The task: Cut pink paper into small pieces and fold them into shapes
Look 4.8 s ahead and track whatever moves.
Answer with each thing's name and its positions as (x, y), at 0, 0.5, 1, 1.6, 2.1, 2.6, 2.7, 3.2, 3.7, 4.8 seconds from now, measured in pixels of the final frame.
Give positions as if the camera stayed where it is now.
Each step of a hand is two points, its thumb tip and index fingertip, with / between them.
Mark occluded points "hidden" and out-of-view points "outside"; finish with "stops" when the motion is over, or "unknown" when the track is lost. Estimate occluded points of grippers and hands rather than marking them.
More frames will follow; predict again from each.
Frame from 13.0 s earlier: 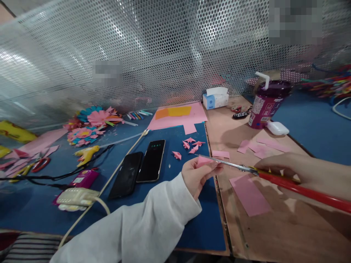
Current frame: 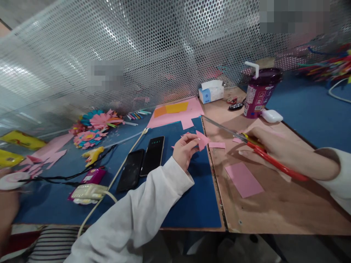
small folded pink paper: (202, 140) (216, 150) (219, 157) (221, 160) stops
scissors with red and yellow handles: (250, 142) (257, 151) (261, 156) (264, 159) (267, 162) stops
left hand: (201, 139)/(197, 139) (212, 147)/(207, 147) (214, 152)/(209, 155) (215, 154)/(208, 159) stops
right hand: (242, 153)/(247, 144) (254, 156)/(253, 157) (262, 164)/(269, 167) unknown

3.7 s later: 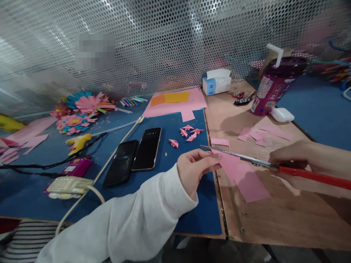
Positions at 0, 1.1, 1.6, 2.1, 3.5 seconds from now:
small folded pink paper: (228, 164) (227, 163) (242, 197) (220, 158) (218, 146)
scissors with red and yellow handles: (277, 168) (275, 167) (267, 148) (261, 133) (279, 122)
left hand: (223, 156)/(214, 159) (222, 155)/(212, 159) (246, 192)/(235, 188) (219, 153)/(218, 156) (212, 146)/(214, 145)

